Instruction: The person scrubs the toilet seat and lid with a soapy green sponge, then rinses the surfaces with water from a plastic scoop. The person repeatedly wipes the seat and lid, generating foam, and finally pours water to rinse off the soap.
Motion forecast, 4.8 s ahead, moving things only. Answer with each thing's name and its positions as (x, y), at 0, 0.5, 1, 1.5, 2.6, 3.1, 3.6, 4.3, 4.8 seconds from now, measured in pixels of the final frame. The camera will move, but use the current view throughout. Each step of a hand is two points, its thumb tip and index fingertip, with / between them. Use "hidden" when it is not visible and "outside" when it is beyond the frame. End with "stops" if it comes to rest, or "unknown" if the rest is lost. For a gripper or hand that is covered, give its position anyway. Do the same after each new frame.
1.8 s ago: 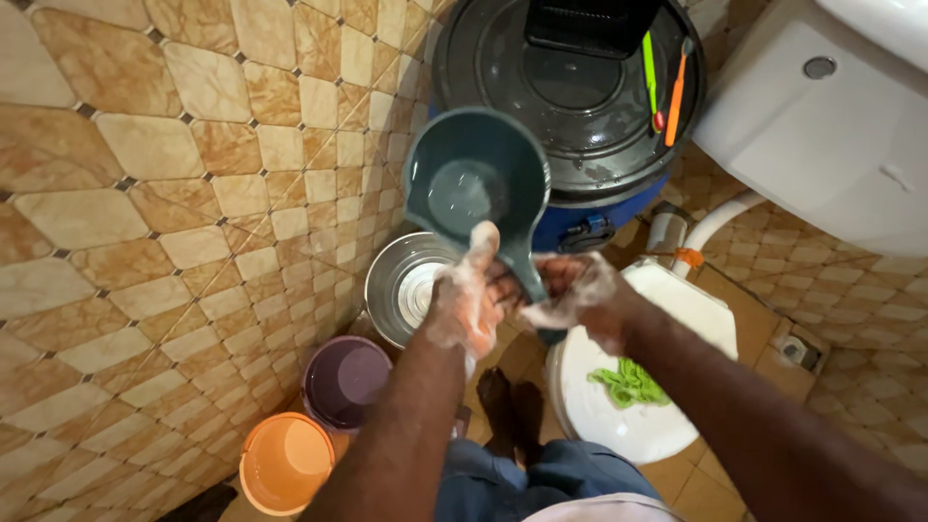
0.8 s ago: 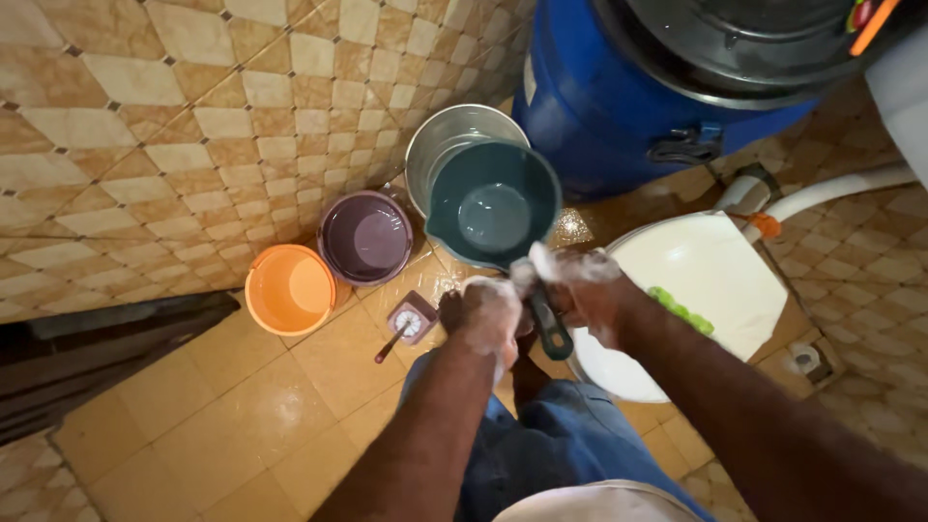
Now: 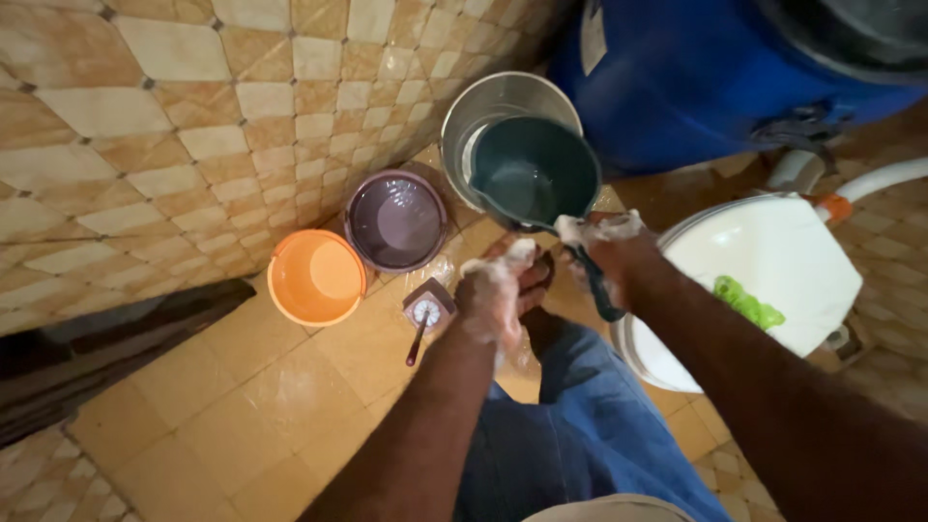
dark teal plastic scoop: (534, 174) (529, 166) (527, 184) (534, 185) (591, 179) (766, 304) (919, 442) (925, 432) (914, 395)
left hand: (525, 247)/(529, 241) (490, 242)/(506, 219) (497, 235)/(499, 223) (486, 240)/(494, 218) (511, 246)/(514, 231) (646, 294)/(644, 286) (772, 377)/(747, 363) (770, 353)/(767, 347) (717, 325)/(717, 312)
right hand: (560, 253)/(574, 255) (569, 237)/(568, 217) (560, 221)/(560, 210) (549, 198)/(556, 188) (621, 245)/(619, 245) (776, 389)/(763, 382) (913, 516)/(890, 521) (925, 502)/(901, 504) (919, 461)/(896, 474)

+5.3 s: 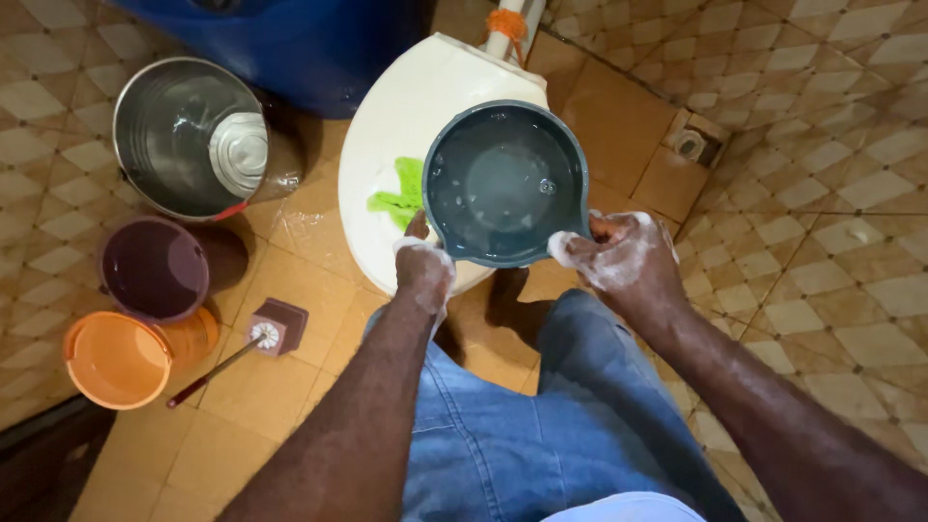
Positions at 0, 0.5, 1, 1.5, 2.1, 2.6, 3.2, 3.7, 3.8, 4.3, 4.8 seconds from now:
dark teal plastic scoop: (506, 184) (512, 161) (491, 143) (489, 137) (506, 137) (493, 132) (530, 110) (538, 107) (540, 101) (541, 87) (527, 114)
green mesh sponge: (403, 194) (403, 194) (431, 216) (412, 190) (408, 187) (416, 190) (490, 184) (497, 163) (526, 169) (505, 152) (395, 220)
left hand: (422, 238)/(425, 218) (470, 254)/(439, 222) (474, 229)/(441, 203) (463, 188)/(435, 150) (445, 178)/(441, 152) (456, 182)/(426, 156) (509, 177)/(494, 148) (543, 170)/(519, 130) (558, 174)/(536, 135) (545, 157)/(531, 121) (416, 204)/(370, 194)
right hand: (556, 243)/(573, 250) (561, 211)/(584, 211) (537, 194)/(552, 194) (527, 198)/(533, 194) (540, 201)/(561, 187) (534, 193)/(540, 198) (569, 175)/(588, 149) (579, 174)/(592, 146) (585, 172)/(593, 146) (589, 161)/(589, 150) (571, 175)/(573, 160)

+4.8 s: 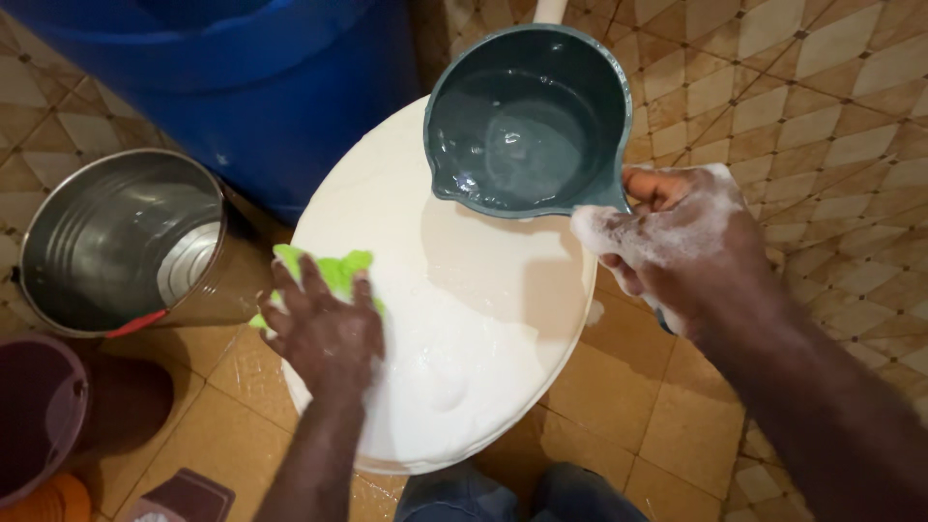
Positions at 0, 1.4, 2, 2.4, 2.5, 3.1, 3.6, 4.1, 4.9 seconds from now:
dark teal plastic scoop: (528, 122) (604, 107) (570, 115) (562, 119) (571, 116) (569, 118) (549, 124) (528, 116) (563, 112)
green mesh sponge: (319, 283) (495, 177) (364, 215) (356, 260) (418, 228) (467, 196) (431, 200) (439, 206) (384, 205)
left hand: (362, 271)/(299, 255) (540, 203)/(522, 157) (418, 218)/(361, 186) (416, 257)/(355, 224) (474, 245)/(428, 207) (471, 206)/(474, 182) (441, 231)/(449, 197) (479, 228)/(469, 194) (367, 153)/(357, 180)
right hand: (596, 212)/(595, 198) (679, 227)/(699, 185) (654, 224)/(656, 196) (634, 223)/(625, 209) (637, 220)/(626, 207) (647, 228)/(635, 216) (616, 224)/(617, 211) (621, 230)/(629, 186) (615, 210)/(610, 209)

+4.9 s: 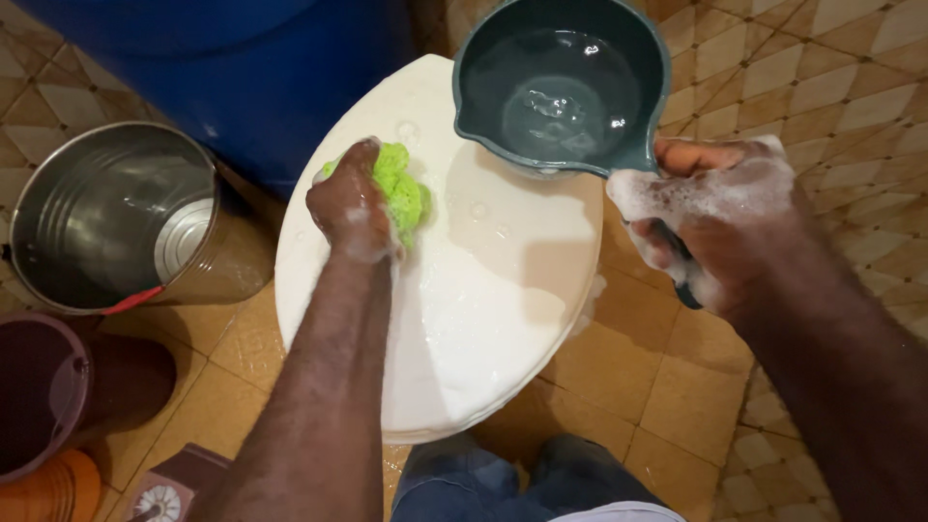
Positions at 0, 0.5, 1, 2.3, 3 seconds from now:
dark teal plastic scoop: (561, 83) (565, 65) (562, 80) (579, 73) (585, 58)
green mesh sponge: (386, 188) (327, 185) (340, 154) (452, 173) (437, 160)
left hand: (367, 135)/(358, 164) (283, 129)/(297, 141) (313, 151)/(328, 146) (446, 164)/(420, 141) (437, 165)/(393, 142)
right hand: (616, 181)/(611, 182) (642, 174)/(638, 161) (643, 183)/(637, 161) (634, 170)/(645, 153) (673, 151)/(651, 147)

